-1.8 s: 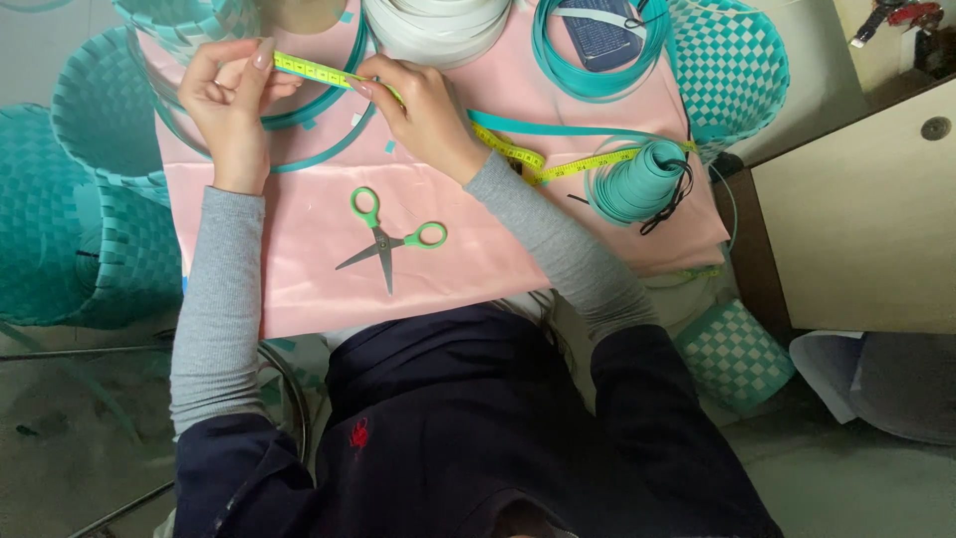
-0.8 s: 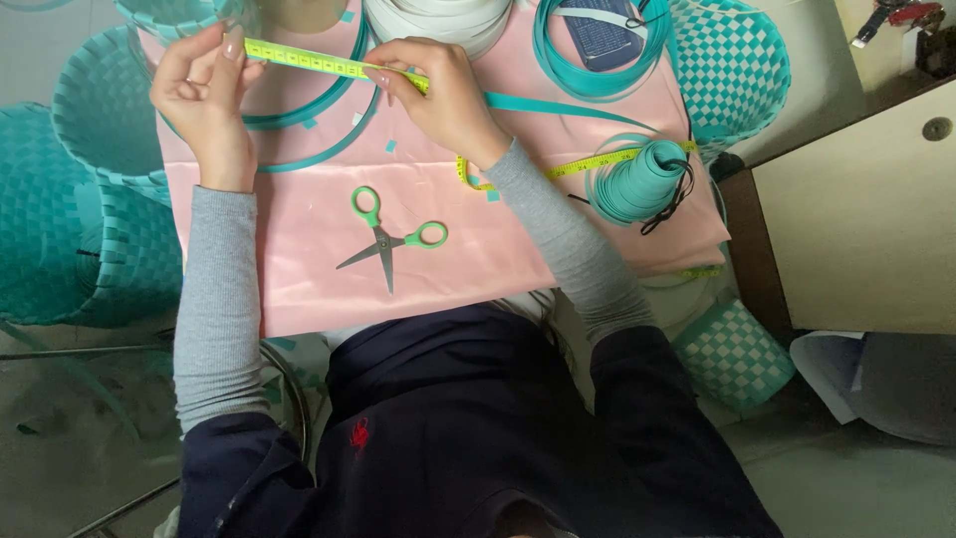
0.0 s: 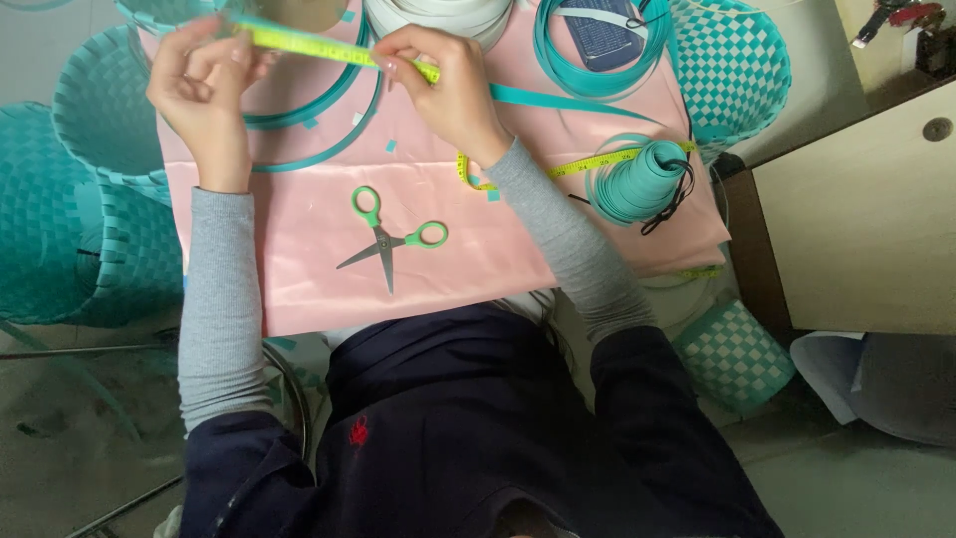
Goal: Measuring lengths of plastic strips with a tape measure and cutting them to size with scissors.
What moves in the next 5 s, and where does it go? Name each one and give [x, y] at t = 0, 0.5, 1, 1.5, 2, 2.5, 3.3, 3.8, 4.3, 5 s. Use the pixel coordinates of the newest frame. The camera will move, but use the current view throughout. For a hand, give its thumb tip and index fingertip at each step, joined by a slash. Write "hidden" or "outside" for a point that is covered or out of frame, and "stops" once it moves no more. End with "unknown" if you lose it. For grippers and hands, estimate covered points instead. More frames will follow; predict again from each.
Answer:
yellow tape measure: [344, 52] [391, 29] [375, 42] [365, 125] [366, 86] [362, 75] [350, 70] [342, 64] [328, 70] [320, 72]
long teal plastic strip: [535, 99] [552, 101] [546, 95] [514, 81] [560, 64] [563, 63] [558, 69] [548, 72] [534, 93] [564, 120]
short teal plastic strip: [317, 158] [332, 122] hidden hidden hidden hidden hidden hidden hidden hidden
left hand: [241, 55]/[215, 21] [345, 127]/[322, 87] [290, 71]/[258, 14] [376, 135]/[368, 115] [319, 96]/[301, 97] [295, 77]/[291, 69] [279, 63]/[259, 54] [253, 51]/[238, 52] [227, 43]/[217, 53] [184, 33]/[172, 47]
right hand: [386, 57]/[377, 55] [410, 28]/[397, 28] [396, 44]/[384, 43] [382, 116]/[375, 120] [400, 77]/[403, 72] [402, 67]/[404, 68] [397, 63]/[395, 64] [394, 60]/[386, 57] [380, 67]/[365, 63] [380, 92]/[382, 89]

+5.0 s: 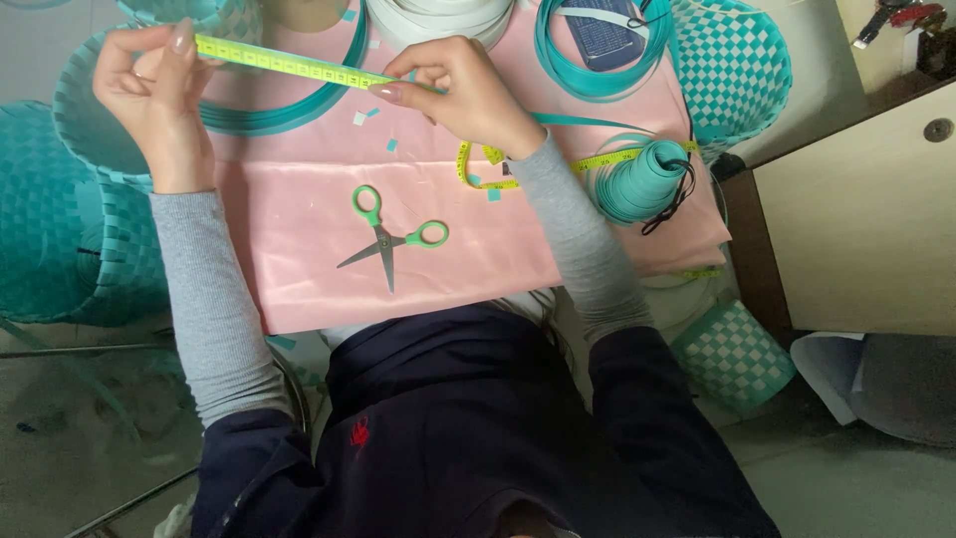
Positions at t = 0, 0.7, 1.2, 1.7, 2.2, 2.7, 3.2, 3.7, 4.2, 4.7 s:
yellow tape measure: [321, 70] [320, 60] [314, 121] [333, 178] [326, 154] [334, 154] [333, 154] [338, 149] [335, 157] [332, 156]
long teal plastic strip: [565, 120] [570, 98] [535, 103] [487, 128] [522, 124] [567, 129] [560, 119] [553, 107] [554, 107] [545, 112]
left hand: [184, 31]/[172, 45] [144, 27]/[138, 45] [138, 117]/[141, 132] [318, 177]/[312, 179] [265, 149]/[270, 168] [246, 153]/[254, 177] [245, 153]/[248, 182] [243, 154]/[247, 181] [238, 158]/[246, 195] [229, 155]/[242, 162]
right hand: [380, 91]/[383, 88] [407, 69]/[401, 75] [381, 110]/[373, 119] [342, 172]/[332, 176] [359, 157]/[362, 157] [390, 160]/[401, 158] [390, 156]/[399, 157] [406, 128]/[420, 150] [405, 132]/[411, 153] [405, 134]/[410, 157]

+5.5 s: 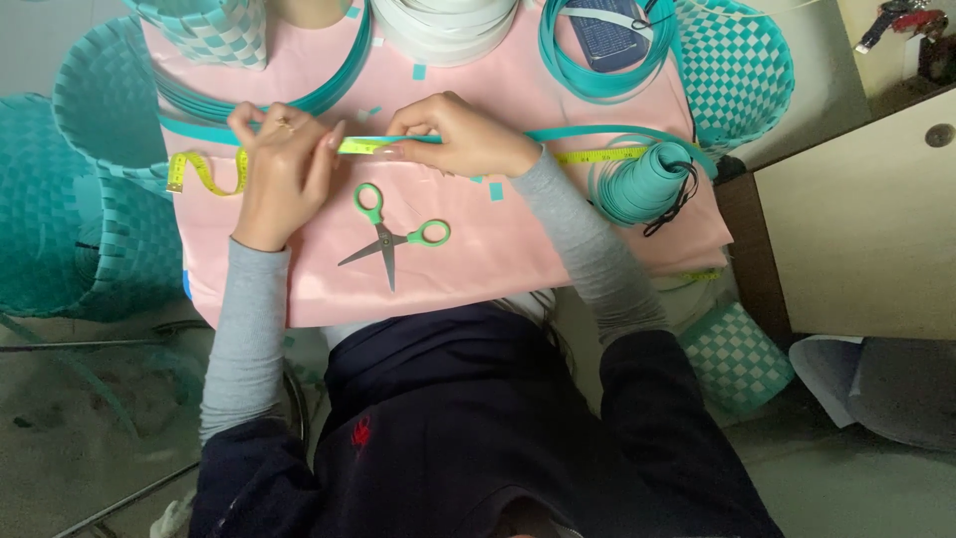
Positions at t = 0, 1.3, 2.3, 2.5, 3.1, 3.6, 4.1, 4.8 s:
green-handled scissors: [387, 239] [387, 239] [387, 239] [387, 239] [387, 239] [383, 238] [421, 237] [428, 238]
yellow tape measure: [358, 146] [369, 138] [408, 142] stops
long teal plastic strip: [568, 131] [585, 109] [582, 111] [583, 111] [531, 126] [531, 124] [540, 124] [542, 125]
left hand: [335, 130]/[328, 164] [305, 129]/[311, 162] [383, 141]/[384, 151] [383, 144]/[386, 159] [378, 142]/[375, 152] [371, 140]/[368, 151] [374, 143]/[368, 159] [372, 144]/[367, 166]
right hand: [387, 153]/[392, 162] [415, 141]/[424, 150] [411, 147]/[427, 158] [411, 149]/[422, 159] [416, 228]/[386, 214] [406, 241]/[366, 238] [445, 256]/[433, 224] [464, 241]/[439, 217]

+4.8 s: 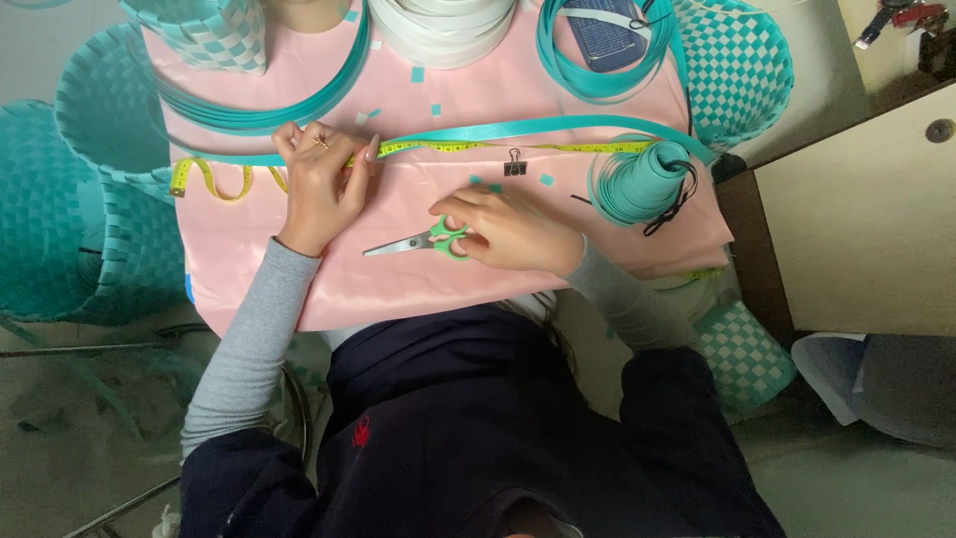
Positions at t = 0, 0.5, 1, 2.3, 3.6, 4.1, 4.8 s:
green-handled scissors: [426, 239] [466, 239] [429, 234] stops
yellow tape measure: [399, 146] [404, 153] [440, 186] [440, 194] [429, 186] [443, 180] [430, 181]
long teal plastic strip: [538, 126] [538, 134] [551, 165] [548, 172] [548, 173] [547, 160] [545, 159]
left hand: [369, 146]/[365, 168] [372, 151]/[367, 179] [404, 182]/[400, 212] [405, 195]/[404, 216] [370, 171]/[395, 184] [395, 222]/[415, 182] [396, 211]/[398, 227]
right hand: [462, 242]/[437, 218] [460, 281]/[449, 244] [415, 291]/[419, 248] [407, 286]/[412, 243] [414, 285]/[419, 248] stops

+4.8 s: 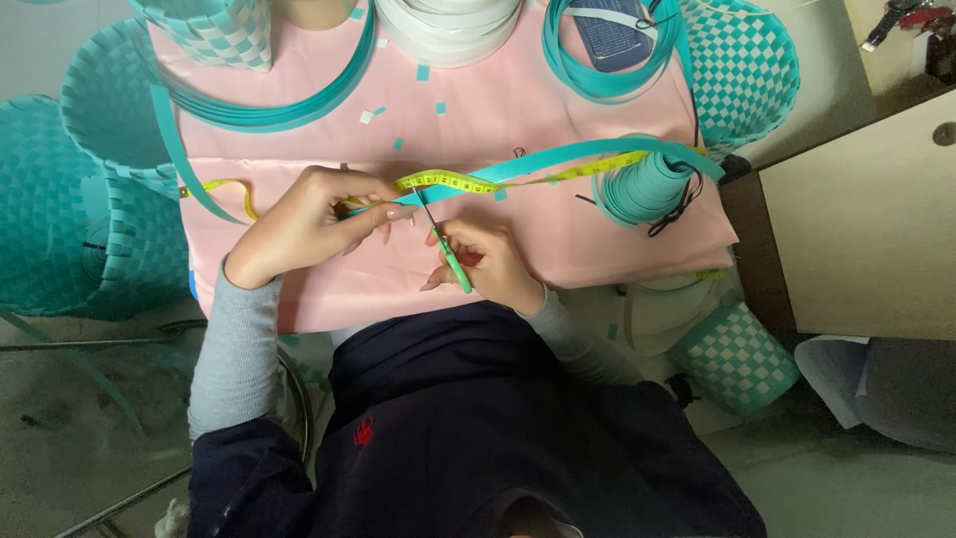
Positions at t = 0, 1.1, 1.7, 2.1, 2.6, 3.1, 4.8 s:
green-handled scissors: [439, 236] [440, 236] [438, 233] [439, 234] [436, 233] [434, 233] [455, 219]
yellow tape measure: [438, 178] [455, 199] [458, 201] [459, 204] [458, 206] [450, 195] [406, 215]
long teal plastic strip: [553, 157] [555, 179] [554, 186] [555, 187] [558, 195] [554, 174] [649, 185]
left hand: [403, 208]/[405, 223] [413, 218]/[418, 238] [412, 219]/[421, 237] [411, 223]/[420, 239] [411, 223]/[417, 241] [399, 218]/[409, 234] [170, 38]/[170, 19]
right hand: [425, 282]/[428, 243] [423, 282]/[429, 241] [421, 279]/[433, 252] [420, 280]/[433, 256] [420, 279]/[433, 254] [418, 280]/[435, 257] [422, 248]/[428, 219]

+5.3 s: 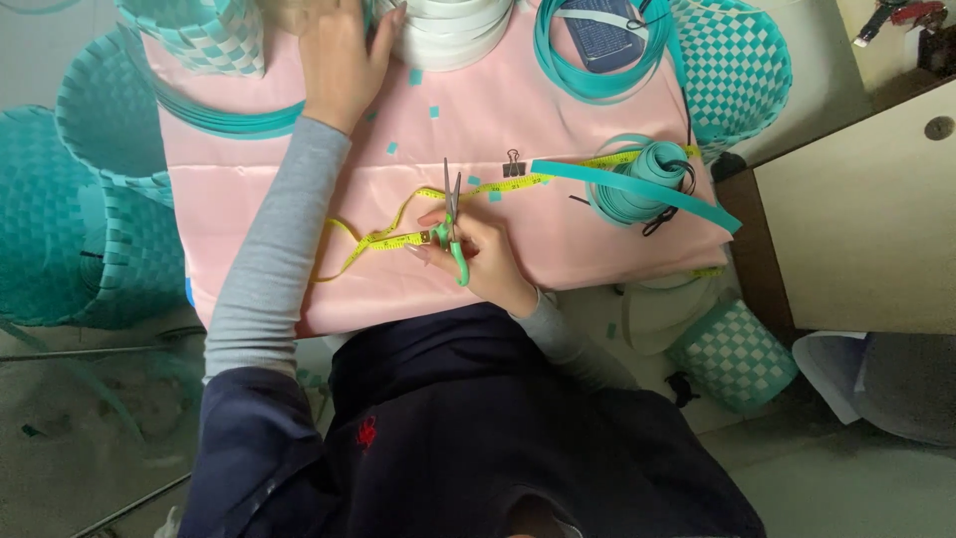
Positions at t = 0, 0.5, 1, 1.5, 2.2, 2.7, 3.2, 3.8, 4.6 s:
green-handled scissors: [451, 220] [375, 177] [386, 165] [370, 140] [377, 150] [378, 151] [384, 151] [401, 119] [394, 126]
bundle of curved teal strips: [276, 121] [237, 125] [235, 121] [243, 121] stops
short teal plastic strip: [224, 132] [329, 79] [328, 65] hidden hidden hidden hidden hidden hidden
left hand: [393, 11]/[360, 11] [341, 79]/[319, 62] [311, 75]/[311, 72] [350, 91]/[337, 57] [354, 100]/[348, 59] [356, 100]/[351, 59] [343, 93]/[349, 61] [333, 86]/[340, 51] [343, 89]/[342, 54]
right hand: [418, 254]/[426, 228] [361, 227]/[375, 152] [421, 187]/[375, 128] [350, 179]/[360, 123] [348, 189]/[361, 124] [351, 196]/[361, 125] [394, 189]/[359, 121] [388, 182]/[387, 74] [425, 154]/[399, 140]

